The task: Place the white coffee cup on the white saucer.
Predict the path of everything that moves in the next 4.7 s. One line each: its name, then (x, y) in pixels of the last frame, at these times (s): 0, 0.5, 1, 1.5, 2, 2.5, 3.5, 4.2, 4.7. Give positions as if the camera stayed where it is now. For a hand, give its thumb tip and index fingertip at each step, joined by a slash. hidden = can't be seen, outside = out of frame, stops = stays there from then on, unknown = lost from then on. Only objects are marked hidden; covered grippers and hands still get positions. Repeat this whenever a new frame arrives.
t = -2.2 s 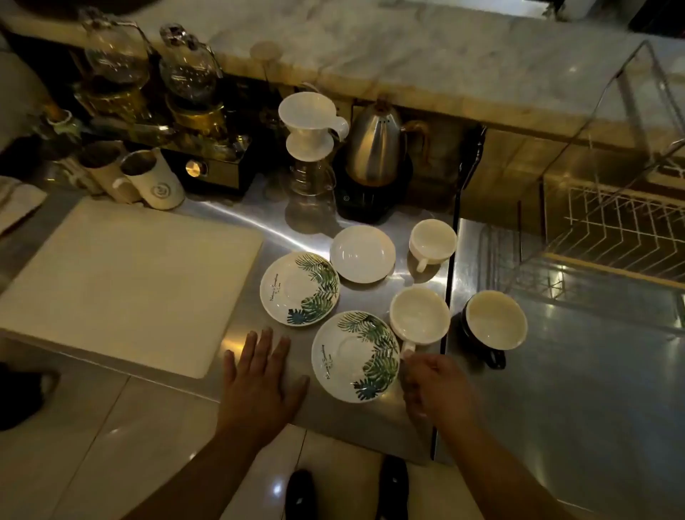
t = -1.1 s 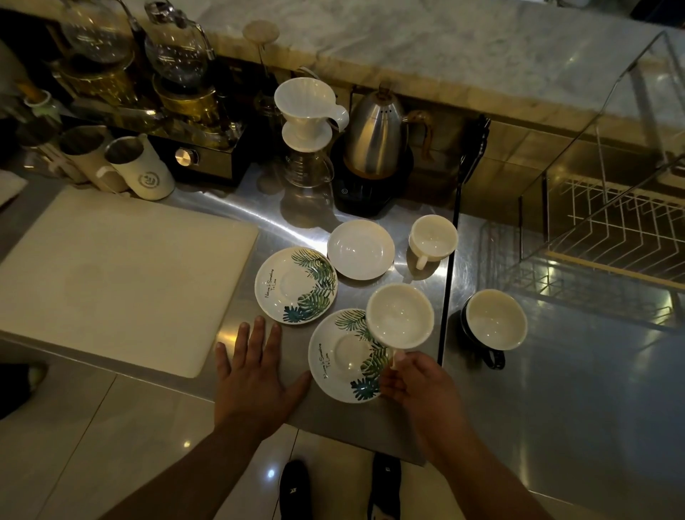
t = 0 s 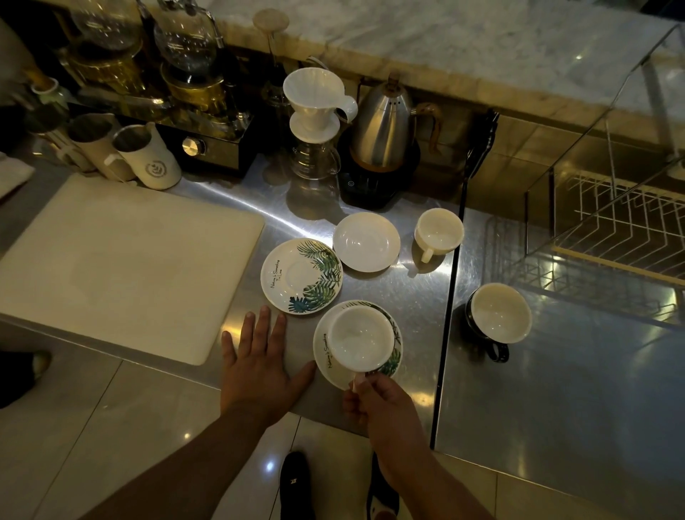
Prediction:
black coffee cup with white interior: (498, 316) (498, 316) (498, 316) (498, 316) (498, 316) (496, 316) (325, 239) (295, 257) (299, 264)
left hand: (310, 357)/(277, 315) (309, 357)/(277, 315) (310, 356)/(277, 314) (310, 357)/(277, 315) (310, 358)/(277, 314) (309, 357)/(276, 315) (309, 359)/(276, 316) (305, 375)/(277, 319) (307, 375)/(279, 321)
right hand: (358, 375)/(348, 387) (356, 377)/(345, 386) (362, 383)/(353, 390) (424, 376)/(417, 378) (482, 354)/(482, 348) (492, 349)/(479, 353) (321, 278)/(307, 284) (285, 288)/(276, 289) (287, 295)/(279, 293)

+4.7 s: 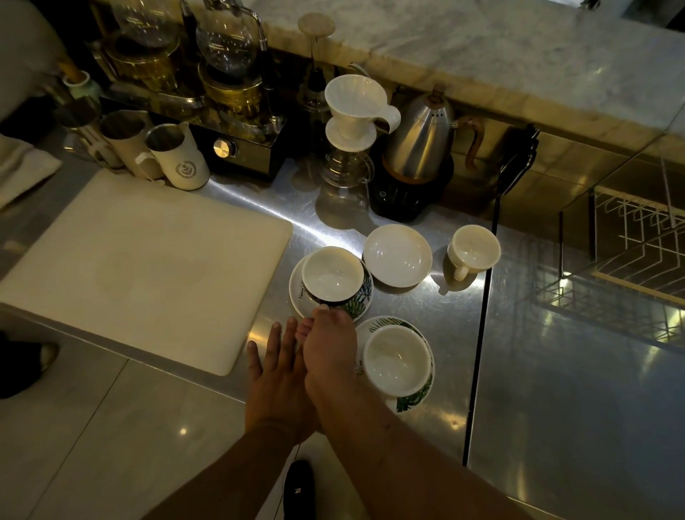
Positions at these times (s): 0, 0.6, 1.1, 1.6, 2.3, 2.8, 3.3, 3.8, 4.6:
small white coffee cup: (474, 249) (474, 249) (474, 249) (474, 249) (475, 248) (469, 234) (419, 237) (409, 243) (404, 245)
left hand: (336, 393)/(307, 334) (336, 389)/(309, 330) (338, 387)/(312, 326) (340, 376)/(306, 329) stops
right hand: (321, 309)/(312, 307) (321, 309)/(311, 311) (312, 319)/(311, 310) (396, 292)/(387, 299) (458, 263)/(457, 275) (456, 260)/(449, 260) (413, 264)/(408, 264) (405, 270)/(400, 269) (404, 271)/(401, 272)

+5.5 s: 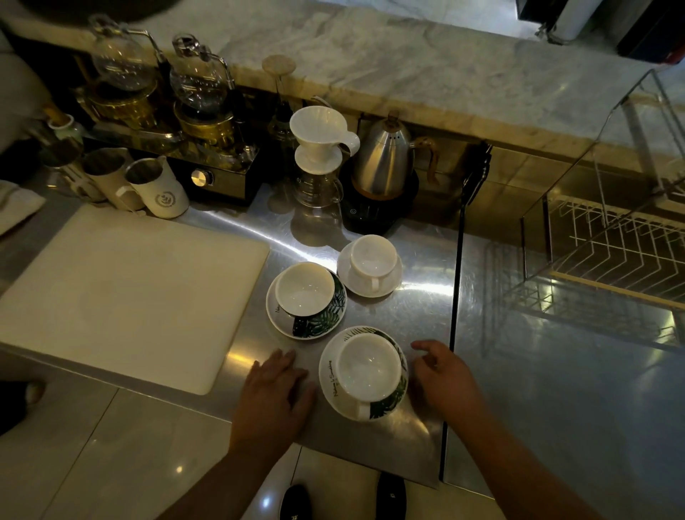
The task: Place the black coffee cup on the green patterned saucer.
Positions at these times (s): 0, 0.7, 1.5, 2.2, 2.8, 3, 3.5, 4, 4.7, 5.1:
large white coffee cup: (369, 368) (371, 368) (464, 324) outside outside outside outside outside outside outside
green leaf-patterned saucer: (363, 374) (369, 376) (466, 340) outside outside outside outside outside outside outside
left hand: (312, 384)/(304, 369) (337, 379)/(326, 342) (414, 346)/(406, 300) (585, 317)/(590, 268) outside outside outside outside outside outside
right hand: (415, 354)/(410, 343) (401, 371)/(397, 358) (488, 334)/(485, 319) outside outside outside outside outside outside outside

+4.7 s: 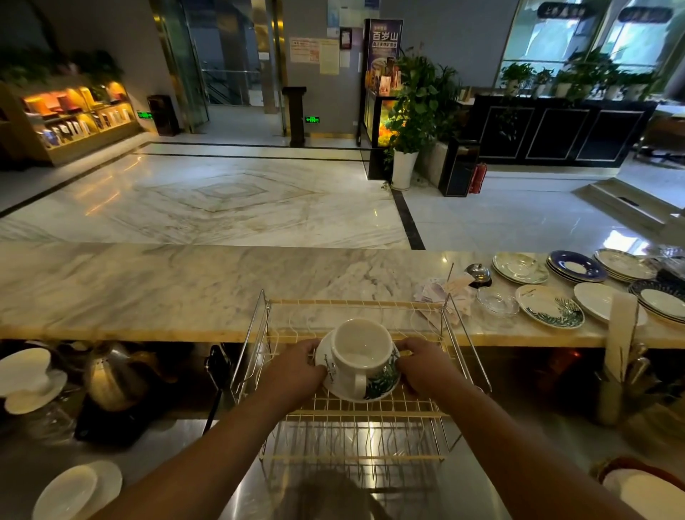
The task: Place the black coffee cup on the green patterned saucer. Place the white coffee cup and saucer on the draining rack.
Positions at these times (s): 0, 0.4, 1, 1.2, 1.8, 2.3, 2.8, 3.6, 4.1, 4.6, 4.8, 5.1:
large white coffee cup: (361, 347) (360, 347) (361, 349) (360, 348) (327, 332) (309, 316) (305, 310) (298, 310) stops
green leaf-patterned saucer: (359, 369) (358, 368) (359, 368) (358, 367) (326, 348) (310, 331) (305, 325) stops
left hand: (323, 369)/(329, 341) (329, 364)/(323, 342) (359, 453)/(341, 380) (363, 456)/(345, 381) (339, 429)/(309, 357) (326, 402)/(293, 342) (326, 395)/(292, 340) (318, 395)/(295, 345) (314, 491)/(306, 416) outside outside outside
right hand: (399, 360)/(392, 352) (394, 359)/(392, 346) (382, 432)/(384, 376) (381, 433)/(383, 377) (344, 404)/(347, 357) (324, 382)/(329, 340) (317, 375)/(320, 337) (312, 386)/(319, 343) (332, 473)/(347, 408) outside outside outside

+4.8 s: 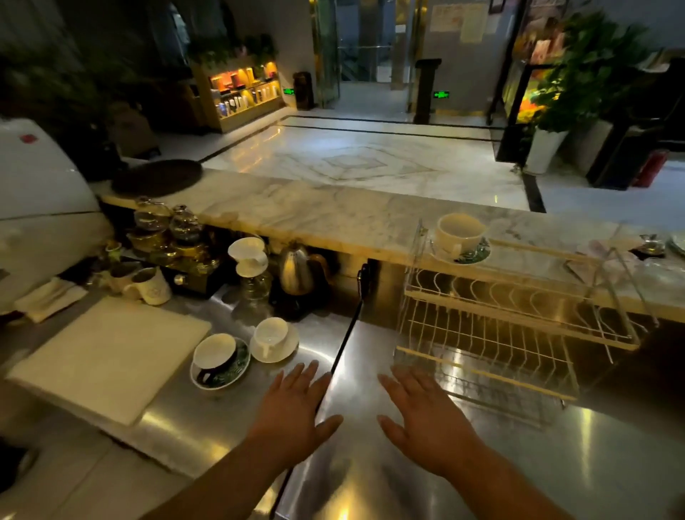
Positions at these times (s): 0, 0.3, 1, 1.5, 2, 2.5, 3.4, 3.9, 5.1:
black coffee cup with white interior: (215, 355) (215, 355) (215, 355) (224, 356) (224, 359) (219, 375) (331, 356) (435, 356) (532, 286)
green leaf-patterned saucer: (221, 365) (221, 365) (221, 365) (229, 368) (230, 372) (225, 387) (331, 371) (430, 376) (523, 304)
left hand: (336, 414)/(323, 368) (237, 415)/(231, 379) (185, 375)/(186, 358) (199, 358)/(199, 343) (199, 359)/(201, 348) (193, 373)/(194, 360) (299, 365)/(299, 338) (405, 374)/(400, 341) (514, 288)/(502, 273)
right hand: (374, 413)/(375, 369) (282, 404)/(284, 365) (210, 386)/(225, 363) (230, 360)/(235, 348) (226, 356)/(237, 347) (225, 369)/(231, 362) (355, 377)/(356, 352) (476, 386)/(475, 358) (568, 303)/(567, 289)

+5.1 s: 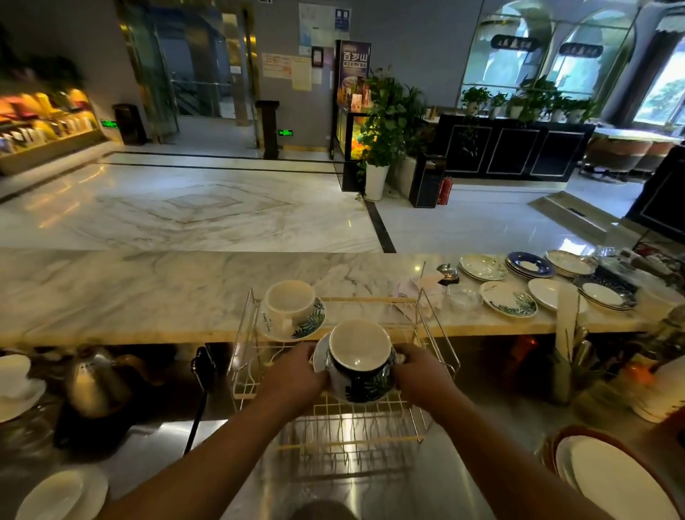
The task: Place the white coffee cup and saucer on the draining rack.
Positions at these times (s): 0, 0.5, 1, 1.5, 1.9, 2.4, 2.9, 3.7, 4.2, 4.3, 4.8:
black coffee cup with white interior: (360, 353) (357, 343) (357, 342) (357, 340) (358, 340) (366, 335) (384, 316) (388, 307) (391, 299) stops
green leaf-patterned saucer: (358, 369) (356, 358) (356, 357) (355, 356) (357, 353) (364, 347) (383, 328) (388, 319) (390, 311) stops
left hand: (339, 368)/(328, 349) (336, 353)/(333, 342) (333, 353)/(324, 341) (352, 411)/(335, 352) (357, 424)/(344, 361) (366, 422)/(350, 359) (398, 390)/(372, 337) (398, 374)/(375, 332) (399, 355)/(378, 324) (397, 356)/(379, 325) (396, 361)/(380, 323)
right hand: (389, 367)/(388, 348) (384, 355)/(381, 340) (384, 356)/(382, 337) (370, 405)/(375, 357) (365, 419)/(369, 367) (375, 414)/(376, 364) (385, 386)/(394, 337) (382, 378)/(392, 334) (388, 360)/(398, 321) stops

